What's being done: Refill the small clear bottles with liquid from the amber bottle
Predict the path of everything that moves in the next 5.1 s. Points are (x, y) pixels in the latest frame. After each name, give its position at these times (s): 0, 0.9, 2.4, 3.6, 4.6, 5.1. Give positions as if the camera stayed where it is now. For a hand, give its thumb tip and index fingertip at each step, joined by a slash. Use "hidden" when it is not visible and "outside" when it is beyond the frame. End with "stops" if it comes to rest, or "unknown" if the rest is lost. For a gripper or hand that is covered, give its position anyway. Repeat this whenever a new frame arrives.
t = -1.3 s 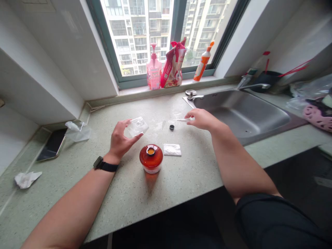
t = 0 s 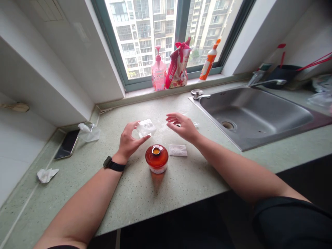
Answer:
clear square bottle: (146, 128) (162, 122) (161, 119) (160, 120) stops
amber bottle: (157, 159) (157, 159) (137, 132) (141, 134) stops
left hand: (149, 136)/(141, 123) (133, 134)/(146, 124) (144, 139)/(133, 125) (148, 141)/(137, 128) stops
right hand: (166, 125)/(165, 117) (162, 131)/(163, 118) (160, 128)/(162, 113) (162, 127)/(161, 111) (164, 126)/(158, 110) (164, 125)/(158, 110)

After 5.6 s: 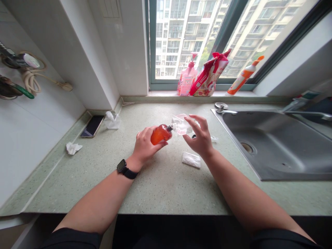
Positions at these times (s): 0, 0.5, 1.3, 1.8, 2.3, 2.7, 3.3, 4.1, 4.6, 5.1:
right hand: (186, 132)/(186, 118) (187, 132)/(185, 118) (188, 132)/(184, 118) (188, 132)/(184, 118) (180, 134)/(184, 117) stops

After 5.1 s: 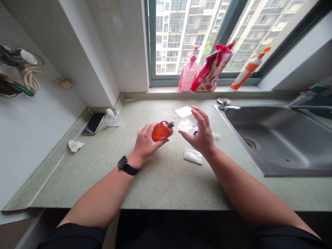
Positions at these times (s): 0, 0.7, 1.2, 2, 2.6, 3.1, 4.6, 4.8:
right hand: (180, 131)/(192, 111) (180, 131)/(193, 111) (180, 131)/(193, 112) (180, 131)/(196, 111) (181, 132)/(197, 110) stops

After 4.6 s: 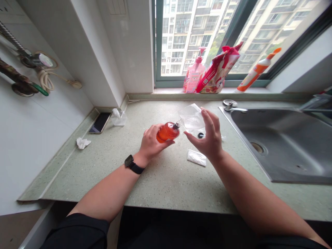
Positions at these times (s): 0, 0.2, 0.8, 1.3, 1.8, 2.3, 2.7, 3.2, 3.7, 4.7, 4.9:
clear square bottle: (191, 118) (192, 118) (191, 118) (191, 117) (191, 116) (191, 116) (190, 116) (190, 116) (188, 116) (186, 116) (185, 116)

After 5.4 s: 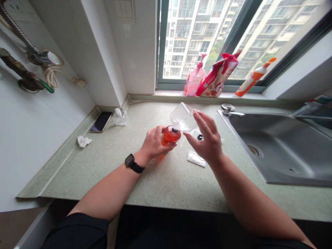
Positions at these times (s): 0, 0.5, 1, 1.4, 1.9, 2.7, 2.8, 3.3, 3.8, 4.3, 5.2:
clear square bottle: (184, 118) (179, 118) (176, 118) (173, 118) (171, 119) (169, 120) (169, 120) (168, 119) (168, 120) (174, 119) (169, 119)
right hand: (186, 132)/(196, 114) (183, 132)/(189, 114) (181, 131)/(184, 113) (180, 131)/(181, 113) (178, 131)/(175, 114) (177, 131)/(170, 115) (177, 131)/(170, 116) (177, 131)/(169, 116) (177, 131)/(169, 116) (177, 132)/(183, 111) (179, 130)/(169, 116)

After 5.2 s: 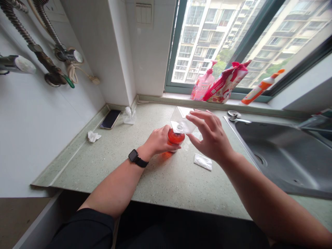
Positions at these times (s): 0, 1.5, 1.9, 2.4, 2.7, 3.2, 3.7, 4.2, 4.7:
clear square bottle: (183, 120) (182, 121) (182, 120) (189, 121) (192, 123) (195, 123) (192, 124) (184, 129) (182, 135)
amber bottle: (175, 140) (176, 139) (175, 139) (175, 139) (176, 139) (169, 131) (154, 123) (162, 122) (162, 122)
left hand: (180, 148)/(172, 135) (181, 148)/(172, 135) (180, 148)/(173, 134) (181, 149)/(171, 136) (181, 148)/(172, 135) (175, 136)/(165, 125) (159, 125)/(149, 119) (181, 142)/(172, 120) (183, 143)/(176, 129)
right hand: (191, 132)/(185, 117) (190, 132)/(182, 119) (190, 132)/(183, 120) (189, 135)/(198, 115) (188, 137)/(206, 115) (196, 130)/(204, 120) (196, 129)/(199, 123) (190, 134)/(188, 125) (217, 121)/(210, 121)

